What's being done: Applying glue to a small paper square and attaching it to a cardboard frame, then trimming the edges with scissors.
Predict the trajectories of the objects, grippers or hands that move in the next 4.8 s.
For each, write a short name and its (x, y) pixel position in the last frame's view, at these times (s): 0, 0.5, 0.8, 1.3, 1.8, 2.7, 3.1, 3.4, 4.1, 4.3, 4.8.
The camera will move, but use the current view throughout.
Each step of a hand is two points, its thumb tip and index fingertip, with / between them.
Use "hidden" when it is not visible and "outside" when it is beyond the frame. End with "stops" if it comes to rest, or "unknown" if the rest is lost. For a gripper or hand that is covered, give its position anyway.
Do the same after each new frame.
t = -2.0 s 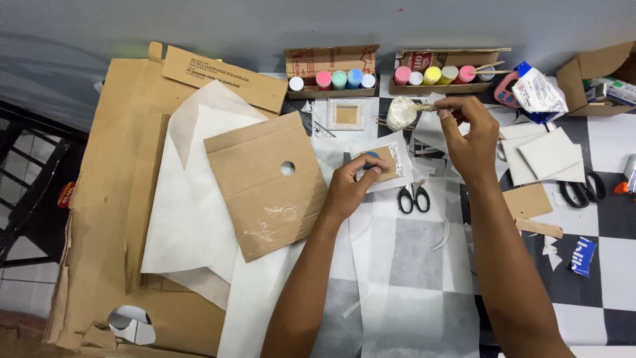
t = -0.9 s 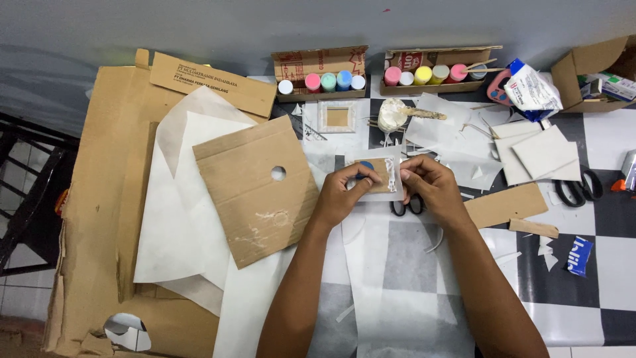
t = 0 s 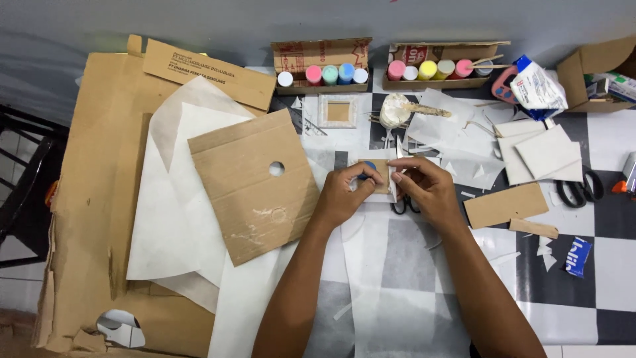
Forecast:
small cardboard frame with white paper edges and blue ring mark: (374, 176) (372, 176) (371, 174) (371, 173) (372, 174) (376, 178) (375, 178) (375, 177) (384, 169) (387, 171) (386, 175)
left hand: (374, 180)/(382, 180) (373, 179)/(382, 177) (371, 177)/(380, 174) (372, 178)/(381, 174) (372, 178)/(382, 176) (375, 183)/(384, 182) (375, 183)/(384, 182) (375, 183)/(384, 180) (372, 174)/(390, 163) (374, 175)/(391, 166) (372, 170)/(386, 160)
right hand: (395, 176)/(392, 163) (391, 183)/(390, 159) (394, 189)/(391, 160) (391, 191)/(391, 159) (395, 183)/(397, 167) (395, 180)/(395, 159) (396, 179)/(395, 156) (398, 177)/(396, 157) (409, 164)/(412, 149) (409, 160)/(407, 161) (408, 162)/(404, 163)

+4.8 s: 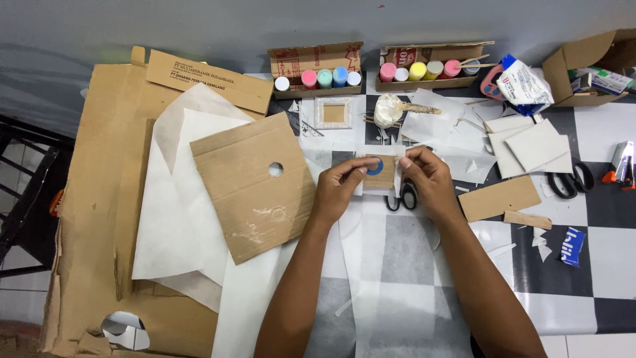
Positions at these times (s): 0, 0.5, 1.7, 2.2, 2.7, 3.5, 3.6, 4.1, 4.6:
blue and white plastic packet: (523, 86) (523, 86) (545, 54) (541, 58) (523, 87) stops
left hand: (366, 166)/(379, 156) (363, 169)/(379, 160) (359, 171)/(376, 166) (359, 172)/(375, 166) (360, 171)/(374, 163) (362, 169)/(376, 156) (359, 171)/(367, 147) (359, 173)/(356, 144) (371, 184)/(369, 153)
right hand: (402, 159)/(398, 161) (398, 163)/(395, 161) (538, 91)/(550, 67) (529, 100)/(532, 91) (436, 145)/(432, 141) (395, 174)/(395, 167) (395, 173)/(395, 166) (395, 177)/(398, 161) (402, 171)/(403, 163)

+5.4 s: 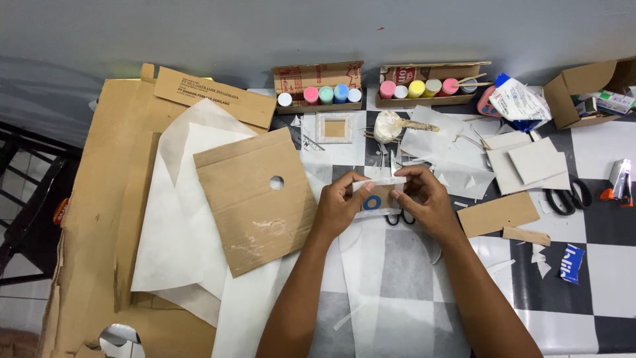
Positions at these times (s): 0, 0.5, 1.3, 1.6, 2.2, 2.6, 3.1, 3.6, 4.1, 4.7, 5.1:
left hand: (368, 185)/(370, 186) (377, 190)/(377, 184) (380, 194)/(379, 184) (380, 194)/(379, 185) (376, 193)/(376, 186) (378, 191)/(377, 184) (376, 186)/(373, 179) (375, 188)/(373, 182) (374, 186)/(372, 180) (371, 187)/(367, 180) (364, 186)/(359, 180)
right hand: (393, 196)/(397, 175) (392, 192)/(391, 187) (389, 193)/(390, 189) (390, 193)/(390, 190) (388, 193)/(389, 190) (392, 192)/(393, 191) (435, 138)/(444, 123) (434, 114)/(429, 109) (416, 114)/(414, 110) (416, 122)/(422, 110) (379, 196)/(389, 174)

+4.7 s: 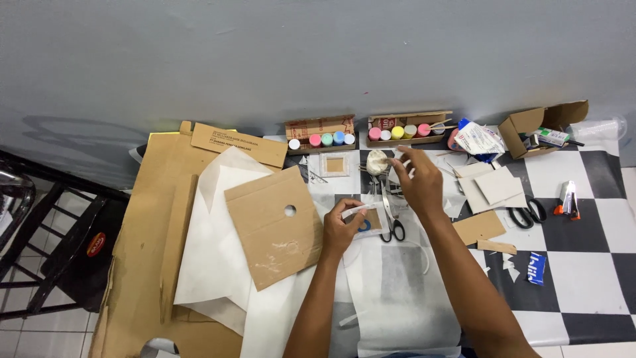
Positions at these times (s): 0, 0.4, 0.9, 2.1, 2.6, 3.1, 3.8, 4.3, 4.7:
small cardboard frame with white paper edges and blue ring mark: (368, 220) (364, 221) (370, 225) (370, 225) (368, 226) (368, 234) (365, 234) (365, 237) (367, 245)
black-handled scissors with silver blades: (390, 215) (390, 215) (390, 215) (390, 215) (390, 215) (390, 215) (386, 213) (407, 214) (421, 226)
left hand: (364, 210)/(361, 205) (359, 209)/(355, 205) (366, 211)/(362, 205) (377, 225)/(372, 206) (377, 222)/(372, 209) (379, 226)/(377, 215) (376, 223)/(373, 213) (377, 227)/(375, 217) (380, 235)/(379, 229)
right hand: (394, 159)/(398, 150) (371, 217)/(378, 199) (373, 216)/(375, 208) (381, 222)/(376, 211) (384, 221)/(380, 212) (381, 221)/(380, 214) (394, 231)/(398, 214) (428, 236)/(416, 216) (453, 244)/(434, 224)

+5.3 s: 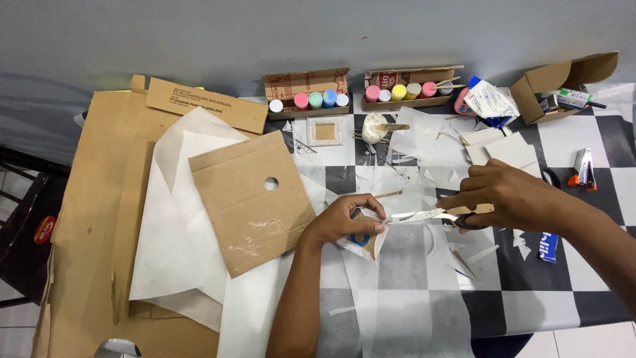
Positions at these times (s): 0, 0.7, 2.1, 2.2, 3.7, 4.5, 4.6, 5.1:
small cardboard frame with white paper edges and blue ring mark: (365, 236) (364, 235) (362, 241) (362, 241) (369, 205) (374, 212) (374, 212) (367, 217)
black-handled scissors with silver blades: (434, 214) (431, 213) (429, 223) (429, 223) (398, 179) (405, 174) (406, 175) (398, 183)
left hand: (384, 229)/(383, 220) (382, 230)/(383, 217) (380, 237)/(383, 224) (380, 236)/(381, 226) (372, 197)/(369, 186) (370, 195)/(373, 186) (371, 196)/(374, 186) (369, 200)/(371, 194)
right hand: (465, 225)/(438, 206) (463, 222)/(436, 205) (454, 231)/(428, 214) (456, 232)/(429, 214) (382, 203)/(389, 178) (380, 201)/(388, 178) (381, 199)/(389, 178) (377, 208)/(386, 185)

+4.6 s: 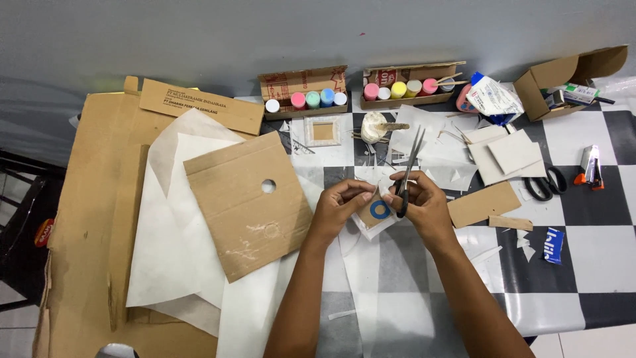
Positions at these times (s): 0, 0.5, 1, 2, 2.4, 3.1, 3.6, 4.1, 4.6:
small cardboard frame with white paper edges and blue ring mark: (375, 212) (369, 217) (366, 228) (366, 235) (365, 236) (360, 248) stops
black-handled scissors with silver blades: (406, 176) (401, 182) (407, 185) (394, 189) (415, 190) (437, 229) (437, 229) stops
left hand: (372, 196)/(375, 186) (370, 199)/(372, 193) (378, 217)/(379, 207) (382, 227)/(382, 215) (382, 229)/(380, 217) (380, 242)/(380, 233) stops
right hand: (382, 199)/(390, 177) (379, 207)/(387, 183) (383, 214)/(390, 184) (388, 218)/(381, 191) (411, 220)/(401, 189) (467, 248)/(437, 226) (472, 241)/(439, 224) (463, 238)/(434, 222) (465, 239)/(433, 224)

